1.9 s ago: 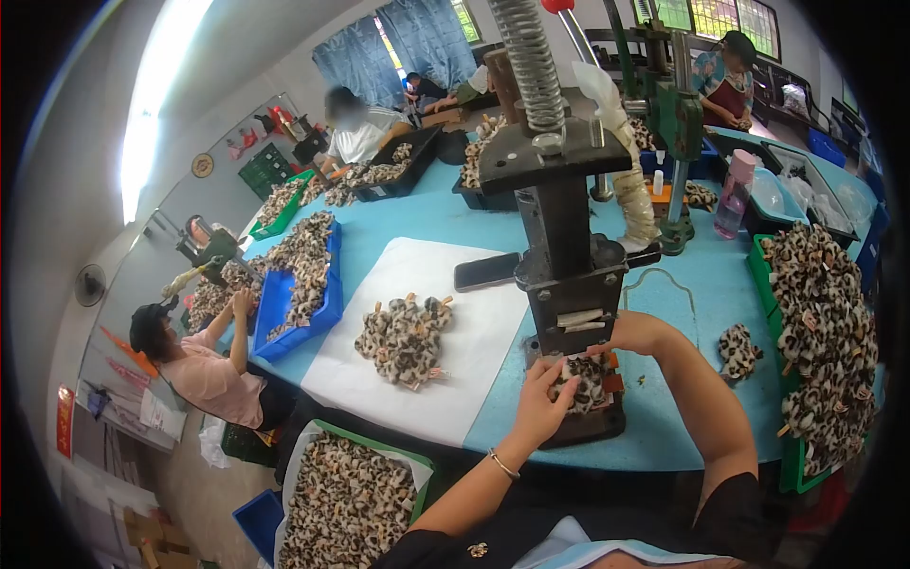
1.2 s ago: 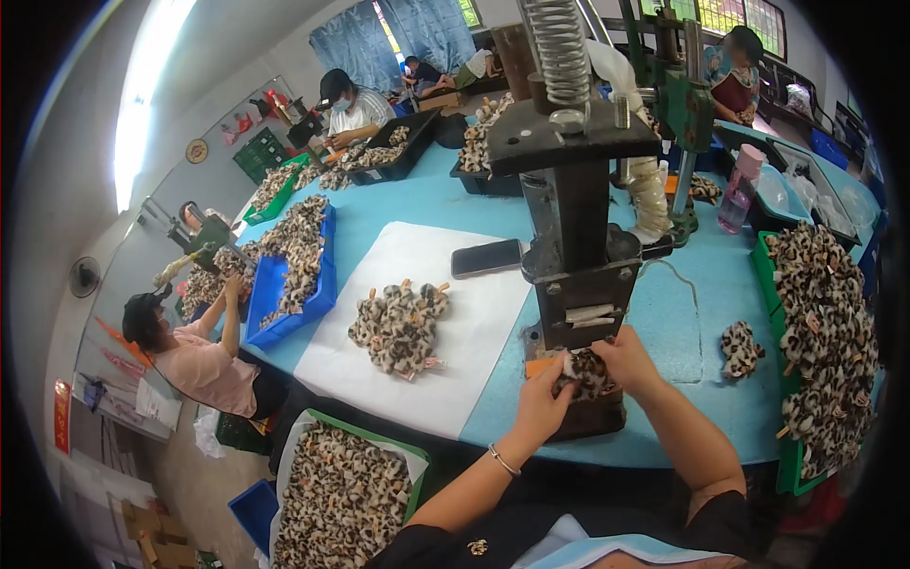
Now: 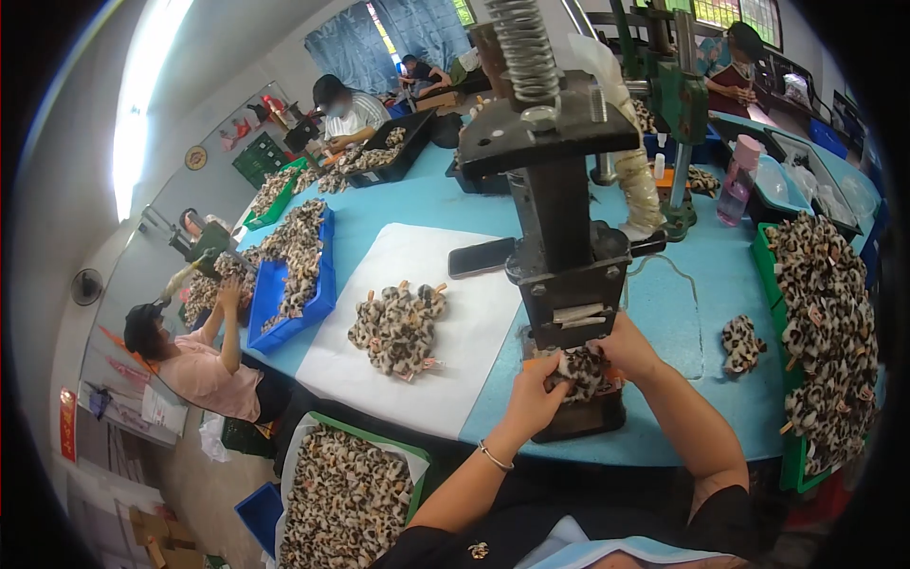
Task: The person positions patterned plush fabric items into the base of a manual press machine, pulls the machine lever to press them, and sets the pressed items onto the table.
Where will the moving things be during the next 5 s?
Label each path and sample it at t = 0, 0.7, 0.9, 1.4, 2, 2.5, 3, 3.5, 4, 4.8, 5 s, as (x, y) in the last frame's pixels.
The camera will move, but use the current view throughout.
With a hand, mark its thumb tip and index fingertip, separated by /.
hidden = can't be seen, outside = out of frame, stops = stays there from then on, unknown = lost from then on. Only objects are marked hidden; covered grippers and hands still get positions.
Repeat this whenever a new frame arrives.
leopard-print plush piece: (582, 373) (579, 375) (583, 370) (584, 375) (580, 368) (557, 401) (418, 336) hidden hidden hidden hidden
leopard-print plush piece: (741, 344) (741, 344) (741, 344) (741, 344) (741, 344) (741, 344) (741, 344) (741, 340) (743, 342) (658, 437) (617, 442)
tape-wrapped press lever with red knob: (617, 102) (617, 102) (617, 102) (689, 303) hidden hidden (612, 103) stops
left hand: (570, 380)/(565, 357) (567, 380)/(566, 350) (566, 381)/(565, 347) (566, 384)/(563, 353) (567, 382)/(562, 343) (543, 419)/(537, 390) (435, 354)/(427, 335) (512, 399)/(520, 387) (669, 476)/(694, 436) (656, 433)/(658, 405) (612, 417)/(618, 408)
right hand: (578, 333)/(568, 325) (584, 344)/(585, 322) (685, 201)/(693, 173) (782, 239)/(762, 257) (675, 144)/(655, 136) (571, 396)/(574, 384) (649, 430)/(654, 416) (729, 341)/(756, 321) (734, 352)/(739, 344) (673, 448)/(673, 439) (641, 431)/(630, 426)

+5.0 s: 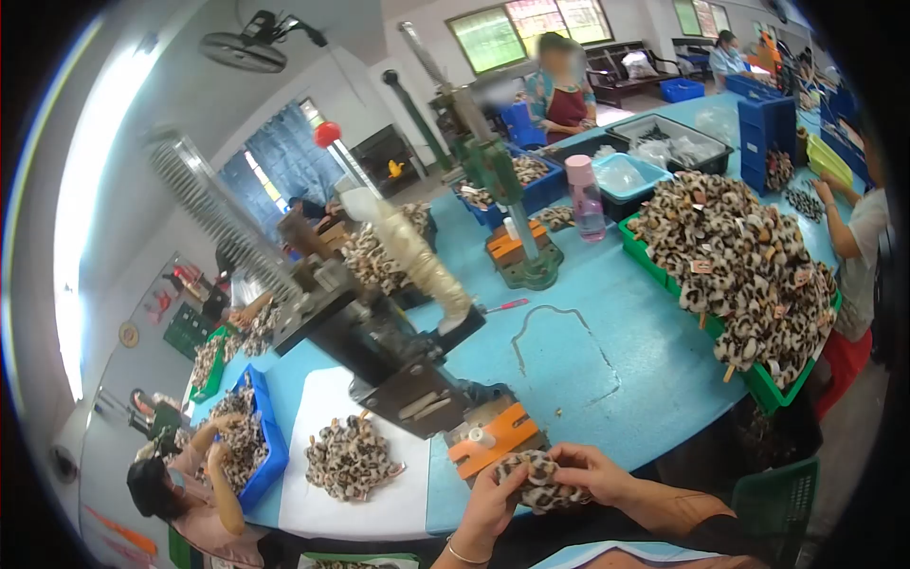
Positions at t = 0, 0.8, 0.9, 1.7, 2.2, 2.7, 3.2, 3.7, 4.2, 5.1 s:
leopard-print plush piece: (543, 481) (494, 474) (487, 458) (490, 447) (496, 447) (490, 450) (492, 444) (490, 442) (490, 445) (519, 445)
left hand: (522, 464)/(529, 455) (467, 468)/(482, 453) (461, 457)/(472, 439) (459, 435)/(465, 434) (464, 435)/(471, 437) (472, 433)/(464, 421) (486, 439)/(473, 432) (487, 438)/(472, 423) (491, 438)/(478, 427) (524, 439)/(513, 428)
right hand: (556, 464)/(544, 464) (482, 451)/(478, 447) (480, 436)/(475, 426) (488, 421)/(474, 413) (495, 422)/(484, 418) (490, 427)/(475, 422) (471, 432)/(469, 420) (491, 399)/(491, 388) (431, 395)/(429, 380) (472, 387)/(473, 374)

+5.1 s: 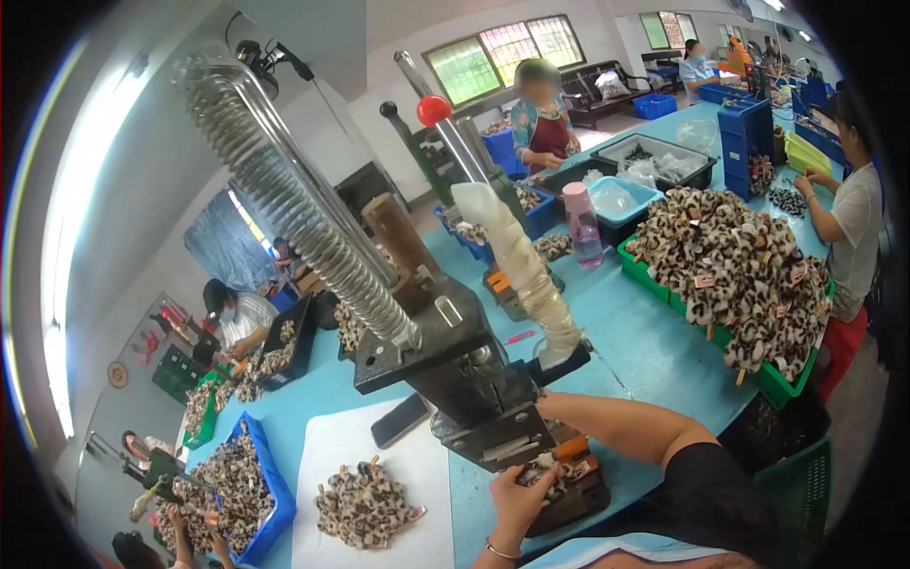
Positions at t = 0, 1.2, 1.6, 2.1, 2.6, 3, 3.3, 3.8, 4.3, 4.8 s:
leopard-print plush piece: (547, 477) (542, 460) (546, 451) (550, 456) stops
left hand: (553, 470)/(540, 461) (554, 454)/(545, 440) (552, 461)/(540, 450) (557, 455)/(546, 438) (557, 455)/(543, 438) stops
right hand: (490, 424)/(490, 412) (549, 452)/(543, 444) (561, 458)/(545, 450) (568, 440)/(567, 434) (560, 433)/(554, 429) (540, 443)/(539, 438) (542, 444)/(544, 441) (572, 417)/(567, 405) (570, 186)/(551, 186) (543, 432)/(543, 429)

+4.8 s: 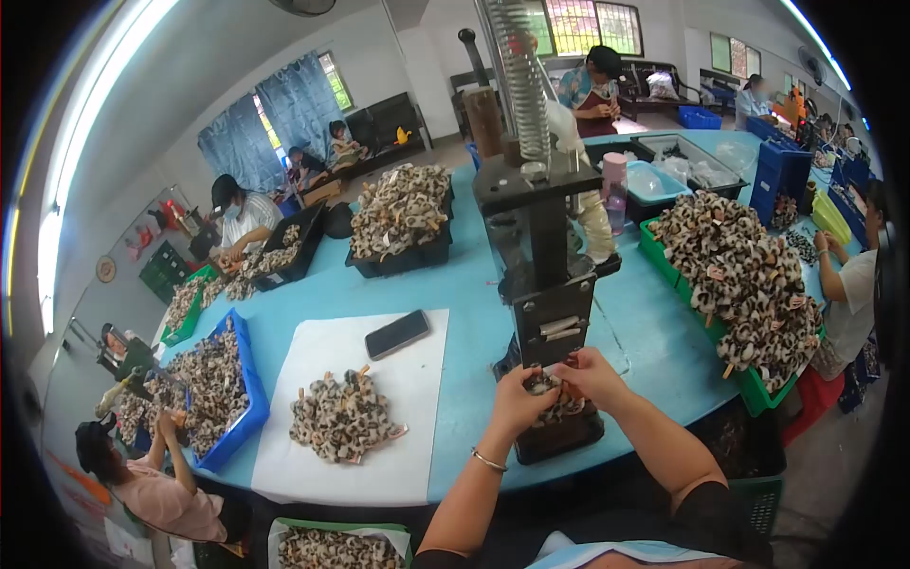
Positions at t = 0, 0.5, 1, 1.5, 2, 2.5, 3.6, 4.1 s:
leopard-print plush piece: (555, 394) (554, 395) (553, 396) (552, 399) (540, 396) (542, 403) (544, 438) (550, 436)
tape-wrapped press lever with red knob: (572, 149) (572, 149) (574, 148) (671, 296) (572, 156) stops
left hand: (561, 391)/(542, 376) (556, 389)/(544, 382) (556, 389)/(540, 379) (553, 390)/(540, 374) (511, 392)/(505, 406) (524, 378)/(530, 380) (526, 448)/(522, 429) (556, 446)/(551, 432)
right hand: (552, 362)/(551, 360) (551, 372)/(547, 371) (532, 81)/(542, 96) (730, 271)/(722, 304) (644, 173)/(627, 170) (536, 379)/(541, 376) (570, 443)/(567, 427) (567, 442)/(566, 428)

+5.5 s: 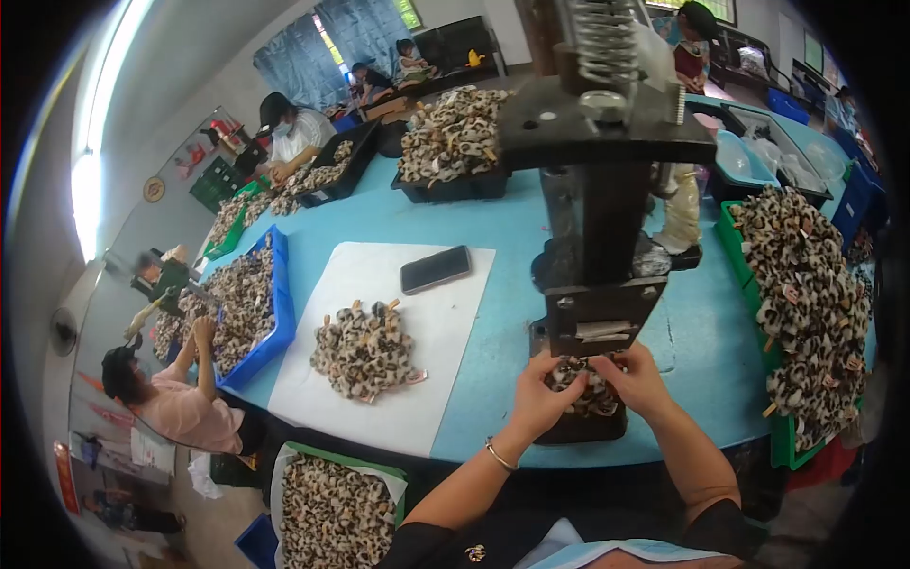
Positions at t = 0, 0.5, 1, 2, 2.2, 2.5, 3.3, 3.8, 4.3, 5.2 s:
leopard-print plush piece: (584, 385) (584, 383) (588, 382) (580, 383) (585, 383) (574, 386) (552, 427) (554, 438) (554, 441) (534, 442)
tape-wrapped press lever with red knob: (665, 88) (665, 88) (665, 88) (676, 97) (672, 150) stops
left hand: (586, 377)/(577, 365) (585, 378)/(577, 366) (586, 379)/(573, 362) (578, 379)/(560, 347) (554, 371)/(554, 360) (553, 365)/(563, 367) (526, 416)/(530, 414) (530, 416)/(534, 419) (528, 414)/(532, 420) (499, 449)/(503, 446)
right hand: (593, 358)/(591, 349) (588, 357)/(578, 336) (725, 211)/(749, 174) (706, 79)/(678, 73) (640, 353)/(641, 328) (588, 376)/(594, 373) (556, 414)/(563, 398) (543, 450)/(552, 418) (551, 448)/(559, 430) (583, 401)/(591, 370)

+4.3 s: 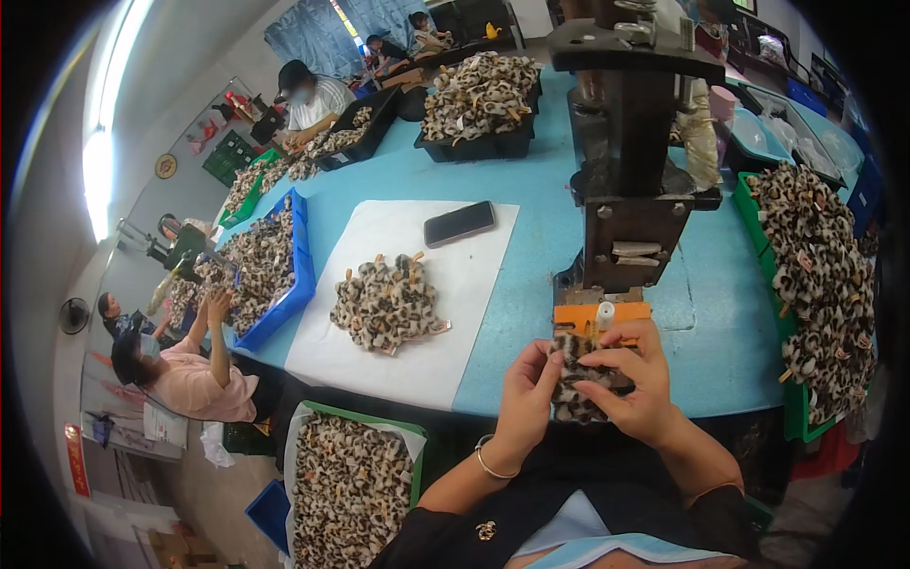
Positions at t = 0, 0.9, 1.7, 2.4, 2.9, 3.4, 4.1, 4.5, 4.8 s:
leopard-print plush piece: (586, 378) (561, 388) (590, 389) (605, 410) (622, 378) (616, 338) (614, 334) (615, 327) (615, 327)
left hand: (559, 352)/(563, 358) (529, 389)/(533, 387) (569, 397)/(565, 386) (597, 396)/(599, 399) (602, 366)/(604, 359) (607, 336)/(604, 321) (591, 315)/(598, 311) (610, 322)/(605, 310) (601, 332)/(598, 306)
right hand: (584, 384)/(593, 363) (609, 349)/(616, 320) (584, 401)/(584, 368) (606, 424)/(613, 397) (622, 385)/(638, 362) (624, 333)/(631, 308) (618, 314)/(617, 295) (620, 310)/(618, 281) (608, 303)/(601, 285)

